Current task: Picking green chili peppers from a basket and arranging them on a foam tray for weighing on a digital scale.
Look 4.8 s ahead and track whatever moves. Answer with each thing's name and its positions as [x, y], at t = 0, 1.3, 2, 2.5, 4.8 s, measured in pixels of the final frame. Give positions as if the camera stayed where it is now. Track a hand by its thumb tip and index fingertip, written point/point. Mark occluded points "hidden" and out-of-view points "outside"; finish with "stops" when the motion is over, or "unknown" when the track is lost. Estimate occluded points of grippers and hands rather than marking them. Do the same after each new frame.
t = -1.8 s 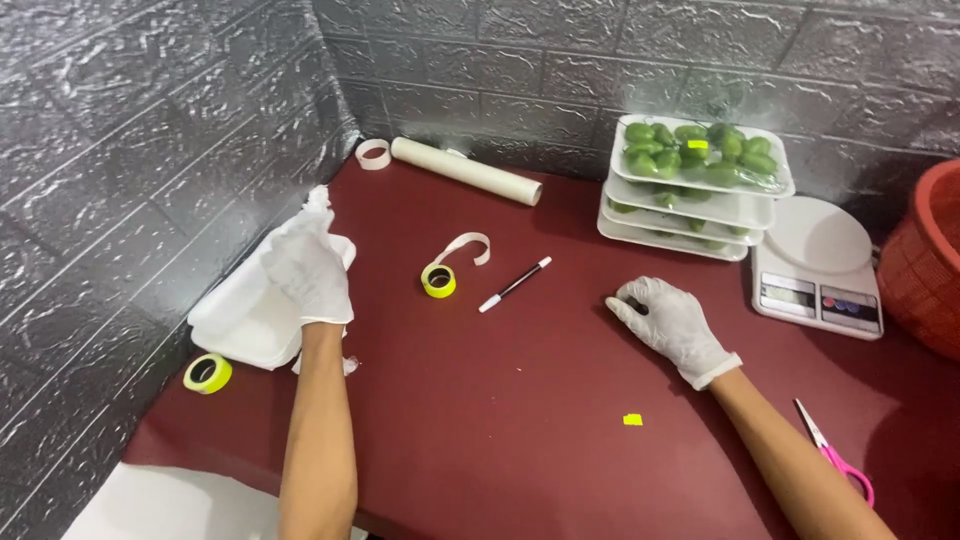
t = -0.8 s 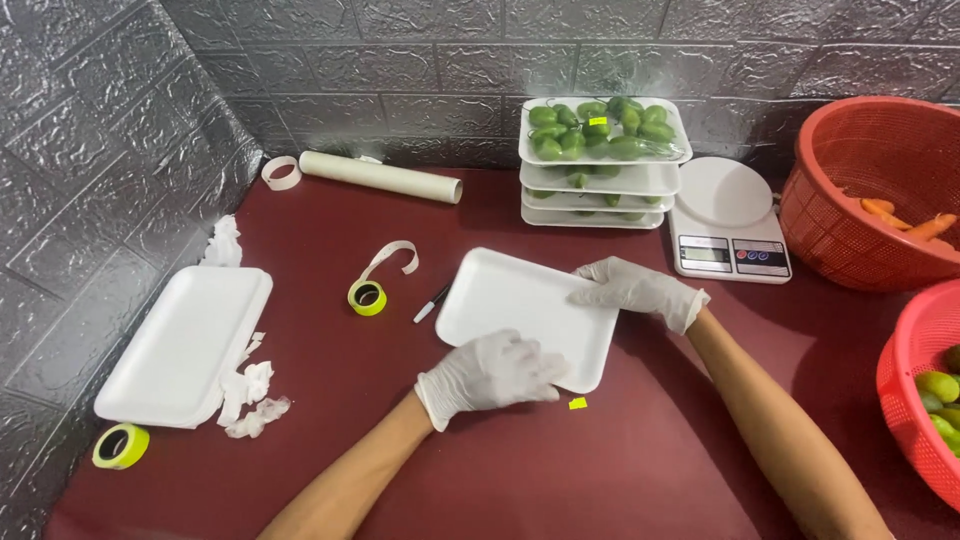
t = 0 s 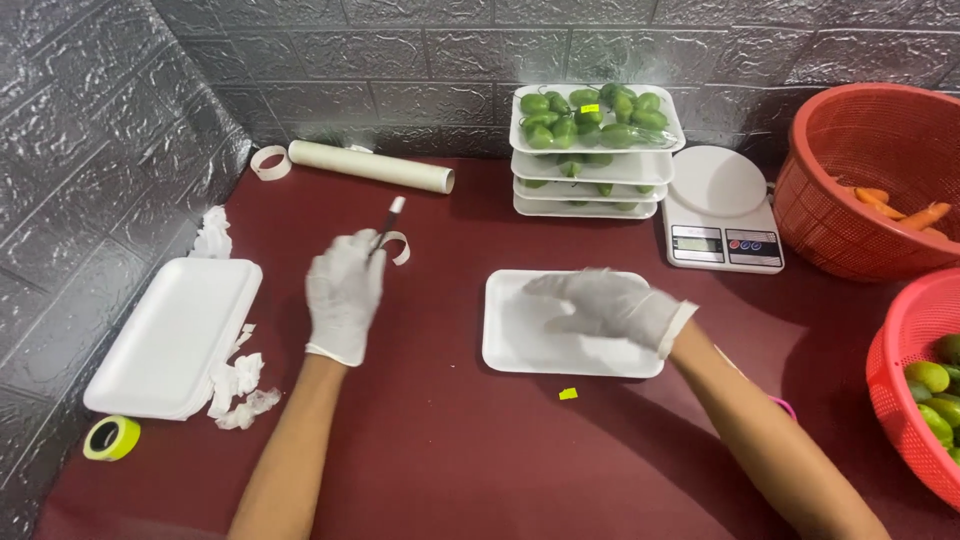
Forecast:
white foam tray: [571, 322] [558, 343] [553, 348] [522, 328] [514, 337]
black and white marker: [381, 237] [315, 279] stops
left hand: [383, 255]/[373, 235] [484, 299]/[478, 292] [483, 300]/[479, 289] [461, 291]/[459, 278] [451, 301]/[453, 282]
right hand: [549, 329]/[533, 290] [525, 372]/[499, 324] [519, 380]/[494, 330] [519, 334]/[507, 282] outside

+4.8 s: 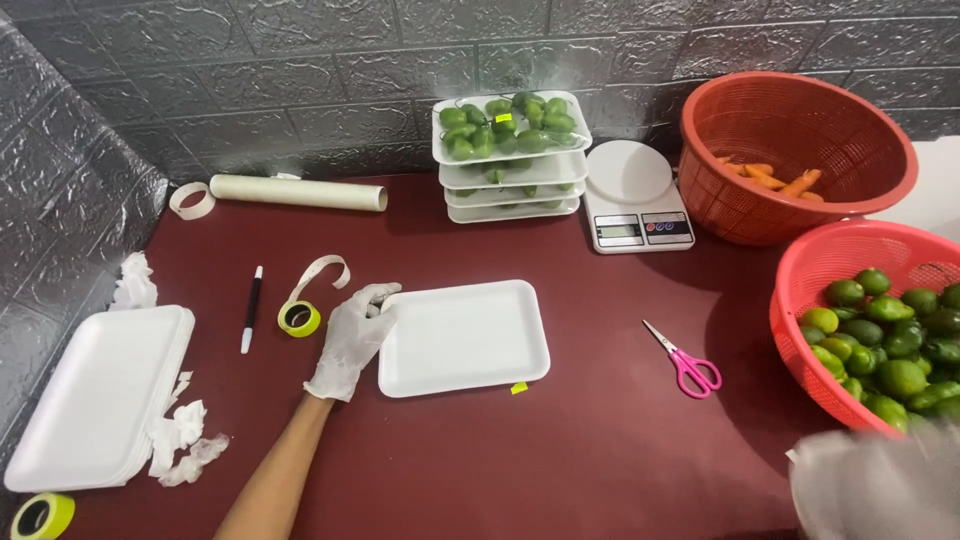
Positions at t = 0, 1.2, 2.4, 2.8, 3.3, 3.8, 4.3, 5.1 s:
white foam tray: [462, 337] [462, 337] [462, 337] [459, 338] [449, 305] [425, 290] [444, 295] [510, 272]
white digital scale: [636, 198] [635, 199] [630, 267] [630, 265] [606, 282] [538, 331] [539, 340] [539, 340]
left hand: [397, 313]/[397, 294] [402, 314]/[401, 295] [402, 311]/[400, 297] [402, 304]/[399, 293] [378, 284]/[383, 276] [359, 278]/[365, 267] [370, 275]/[376, 265] [423, 321]/[431, 333]
right hand: [954, 315]/[885, 279] [616, 251]/[640, 213] [710, 352]/[687, 325] [657, 308]/[687, 271] [600, 324]/[646, 251] [554, 374]/[571, 293] [563, 332]/[584, 271] [571, 255]/[585, 195]

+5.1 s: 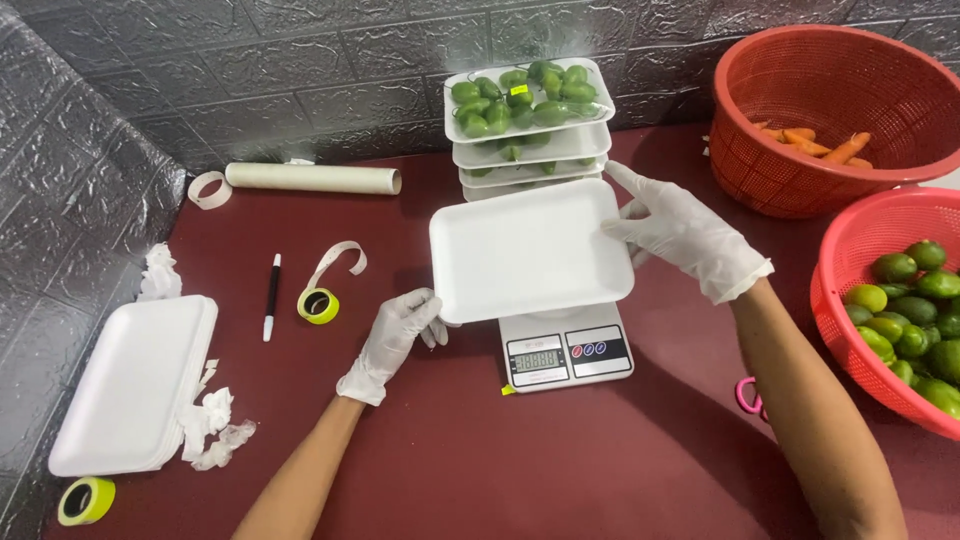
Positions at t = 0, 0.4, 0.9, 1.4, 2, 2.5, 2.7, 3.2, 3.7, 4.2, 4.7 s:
white foam tray: [530, 251] [538, 259] [545, 271] stops
left hand: [442, 304]/[450, 315] [451, 310]/[457, 317] [414, 278]/[446, 297] [407, 283]/[382, 326] [421, 290]/[389, 323] [429, 300]/[426, 326] [429, 301]/[429, 319] [428, 301]/[425, 325] [424, 304]/[422, 322] [429, 304]/[396, 326] [430, 304]/[398, 330]
right hand: [594, 231]/[608, 167] [609, 243]/[617, 179] [628, 203]/[668, 158] [732, 116]/[780, 173] [761, 135]/[797, 184] [625, 363]/[620, 347] [624, 367]/[622, 346] [628, 371]/[621, 348] [681, 402]/[675, 381] outside [946, 330]/outside

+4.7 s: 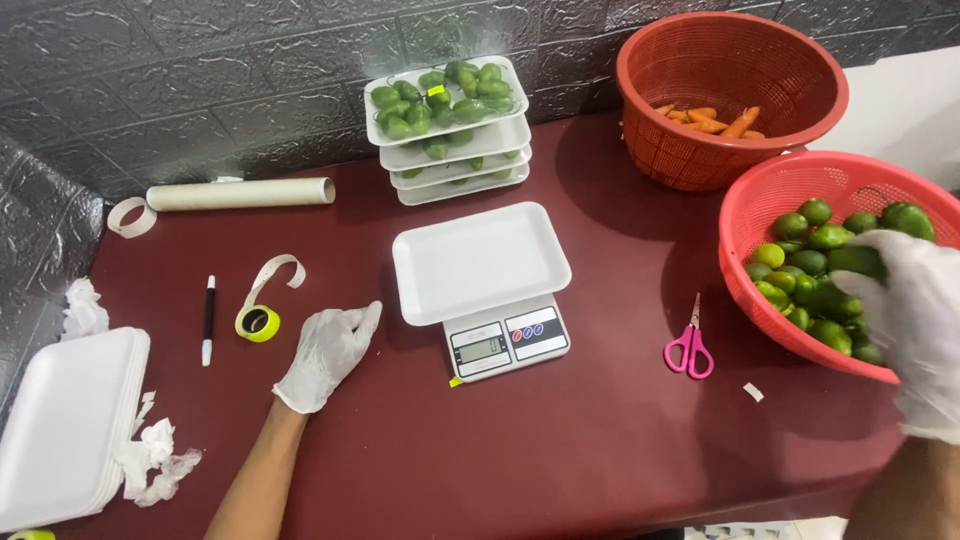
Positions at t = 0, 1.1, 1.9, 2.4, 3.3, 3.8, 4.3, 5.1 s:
green chili pepper: [857, 261] [437, 246] stops
dark green chili pepper: hidden hidden hidden hidden [597, 223] [469, 237] stops
left hand: [374, 307]/[343, 337] [382, 309]/[375, 337] [375, 312]/[344, 338] [377, 311]/[347, 337] [383, 310]/[372, 344] [384, 310]/[369, 347] [383, 310]/[367, 348] [376, 312]/[345, 340]
right hand: [835, 276]/[849, 245] [438, 261]/[428, 239] [713, 182]/[698, 163] [906, 266]/[879, 214] [588, 245]/[587, 201] [480, 259]/[467, 234] [476, 252]/[472, 220] [794, 282]/[782, 257]

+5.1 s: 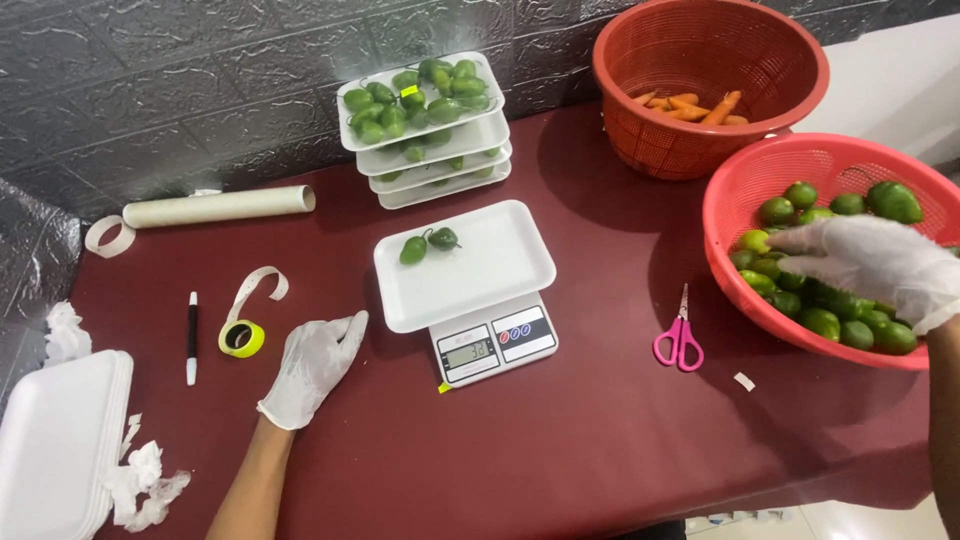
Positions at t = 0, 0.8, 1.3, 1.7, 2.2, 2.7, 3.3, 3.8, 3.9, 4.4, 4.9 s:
green chili pepper: hidden [784, 199] [568, 213] [481, 229] stops
large green chili pepper: hidden hidden hidden hidden hidden hidden [887, 202] [896, 193] [895, 192] [830, 163] [524, 229]
left hand: [360, 317]/[329, 348] [359, 317]/[328, 346] [365, 317]/[356, 354] [366, 315]/[354, 355] [366, 317]/[351, 356] [365, 316]/[351, 356] [357, 318]/[328, 345] [359, 316]/[329, 346] [359, 316]/[329, 345] [359, 316]/[329, 343] [365, 317]/[350, 355]
right hand: [780, 265]/[767, 241] [779, 201]/[761, 198] [561, 231]/[559, 195] [479, 238]/[476, 216] [470, 232]/[467, 216] [472, 222]/[474, 210] [669, 193]/[654, 185] [875, 198]/[883, 171] [871, 204]/[886, 175] [810, 165]/[822, 155] [512, 218]/[513, 206]

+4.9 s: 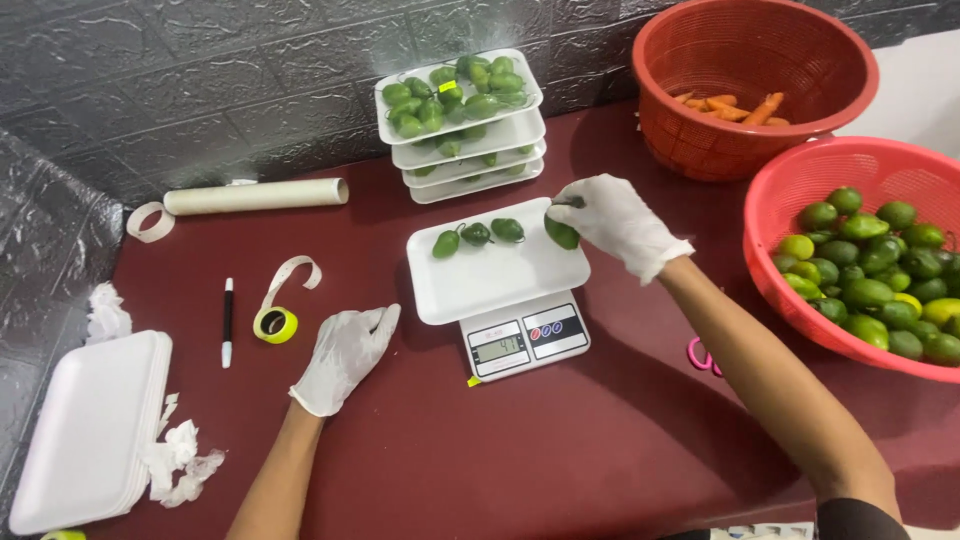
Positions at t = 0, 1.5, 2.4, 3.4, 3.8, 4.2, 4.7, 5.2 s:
green chili pepper: hidden hidden hidden [585, 246] [541, 251] [541, 258] stops
left hand: [397, 311]/[381, 348] [395, 309]/[374, 346] [391, 310]/[363, 341] [396, 310]/[390, 341] [397, 310]/[383, 346] [397, 310]/[381, 348] [390, 312]/[360, 339] [390, 310]/[361, 340]
right hand: [548, 217]/[549, 205] [723, 218]/[685, 208] [856, 251]/[888, 239] [572, 268]/[573, 231] [526, 265]/[525, 238] [540, 262]/[539, 230] [774, 195]/[765, 194] [810, 282]/[775, 267]

